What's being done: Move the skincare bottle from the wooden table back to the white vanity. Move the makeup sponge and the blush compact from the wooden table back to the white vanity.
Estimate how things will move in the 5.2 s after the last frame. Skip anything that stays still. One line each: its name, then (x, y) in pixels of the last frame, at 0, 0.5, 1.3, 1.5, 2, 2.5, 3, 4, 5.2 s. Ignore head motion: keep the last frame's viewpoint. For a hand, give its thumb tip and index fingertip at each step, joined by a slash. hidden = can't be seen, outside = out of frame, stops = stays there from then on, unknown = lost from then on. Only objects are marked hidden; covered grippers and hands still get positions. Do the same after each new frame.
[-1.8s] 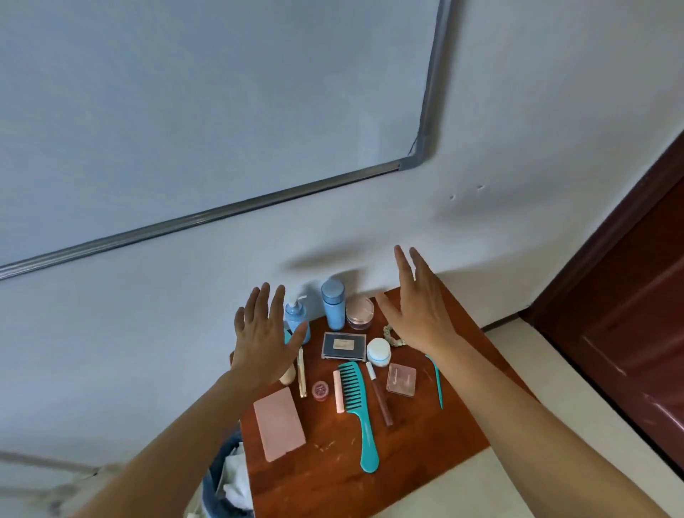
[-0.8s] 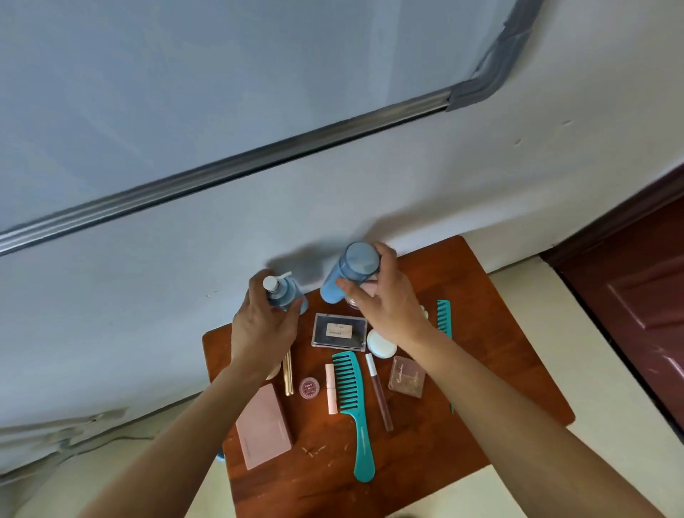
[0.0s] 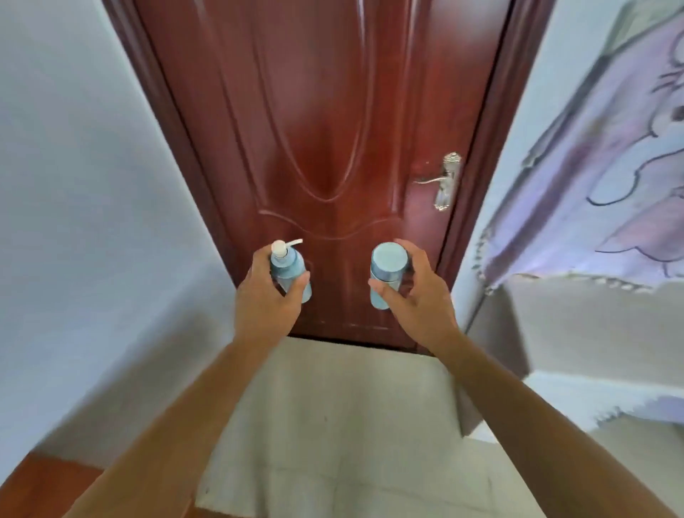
blue pump bottle: (290, 270) (643, 221) outside outside outside outside stops
blue capped skincare bottle: (387, 273) outside outside outside outside outside outside stops
left hand: (305, 277)/(281, 249) (667, 231)/(660, 203) outside outside outside outside outside unknown
right hand: (371, 282)/(394, 243) outside outside outside outside outside outside outside outside

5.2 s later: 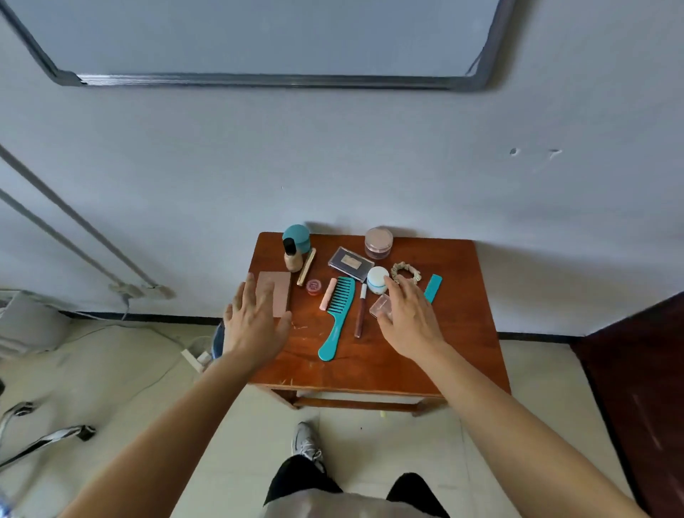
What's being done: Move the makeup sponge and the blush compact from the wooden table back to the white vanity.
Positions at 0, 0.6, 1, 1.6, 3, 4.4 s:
pink rectangular makeup case: (274, 292) (274, 290) (287, 299) (472, 194) hidden hidden
small square blush compact: (381, 307) (376, 308) (383, 314) (591, 297) hidden hidden
left hand: (293, 306)/(270, 274) (292, 303)/(268, 279) (306, 314)/(280, 282) (480, 232)/(471, 170) unknown
right hand: (380, 306)/(387, 273) (373, 318)/(375, 298) (377, 323)/(385, 301) (569, 294)/(605, 282) unknown

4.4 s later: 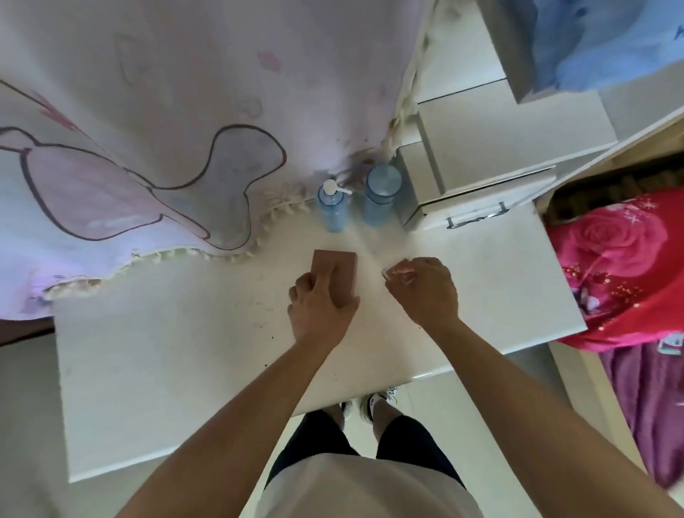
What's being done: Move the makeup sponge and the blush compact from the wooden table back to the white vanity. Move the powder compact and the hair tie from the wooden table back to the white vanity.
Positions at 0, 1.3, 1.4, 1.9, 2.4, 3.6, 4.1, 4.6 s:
pink rectangular makeup case: (333, 277) (354, 259) stops
small square blush compact: (400, 273) (391, 248) stops
left hand: (355, 296)/(327, 262) outside outside unknown
right hand: (390, 281)/(393, 274) (125, 355)/(95, 274) outside unknown

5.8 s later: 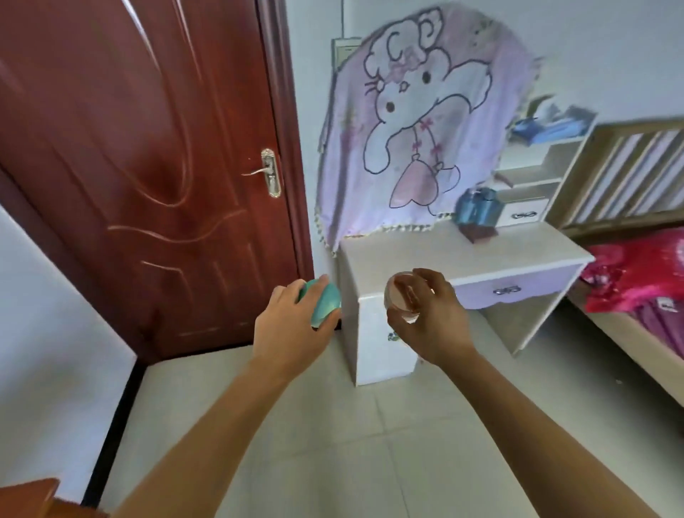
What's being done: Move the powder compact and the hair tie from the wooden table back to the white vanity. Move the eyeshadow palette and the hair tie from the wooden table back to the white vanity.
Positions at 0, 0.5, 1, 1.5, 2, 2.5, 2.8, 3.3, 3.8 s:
round teal container: (323, 301) (446, 234) (464, 193) (437, 232) (429, 239) (425, 228) stops
round pink powder jar: (403, 296) (509, 245) (517, 199) (467, 230) (455, 236) (449, 225) stops
left hand: (337, 313)/(324, 280) (456, 239)/(450, 218) (474, 193)/(465, 180) (448, 230)/(436, 224) (438, 240)/(432, 233) (438, 235)/(432, 220) (435, 221)/(428, 216) (403, 211)/(382, 212) (330, 301)/(278, 304)
right hand: (392, 312)/(399, 280) (499, 252)/(506, 232) (513, 200)/(518, 185) (472, 232)/(470, 224) (459, 238)/(457, 231) (456, 235)/(448, 219) (458, 224)/(454, 215) (412, 205)/(404, 192) (298, 254)/(266, 219)

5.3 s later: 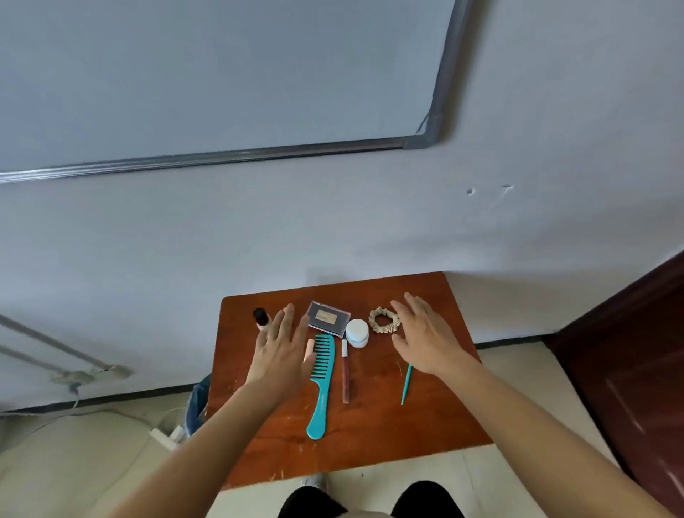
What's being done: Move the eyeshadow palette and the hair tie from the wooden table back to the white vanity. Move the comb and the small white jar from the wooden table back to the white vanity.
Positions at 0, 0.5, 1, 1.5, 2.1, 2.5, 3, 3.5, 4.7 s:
black eyeshadow palette: (326, 318) (326, 318) (329, 303) (410, 286) outside hidden hidden hidden hidden
cream scrunchie hair tie: (384, 319) (379, 317) (386, 304) (481, 321) hidden hidden hidden hidden hidden
left hand: (318, 346)/(306, 308) (325, 341)/(341, 301) (328, 325)/(328, 287) (406, 312)/(410, 279) outside unknown
right hand: (393, 330)/(395, 295) (378, 333)/(381, 315) (389, 310)/(393, 306) (484, 330)/(490, 325) unknown

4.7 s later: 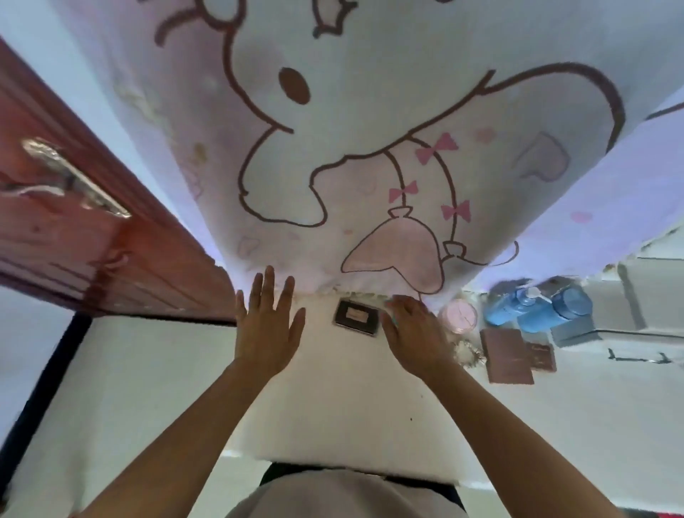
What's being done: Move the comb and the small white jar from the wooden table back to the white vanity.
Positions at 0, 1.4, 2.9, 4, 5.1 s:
right hand: (385, 313)/(386, 303) outside outside outside outside

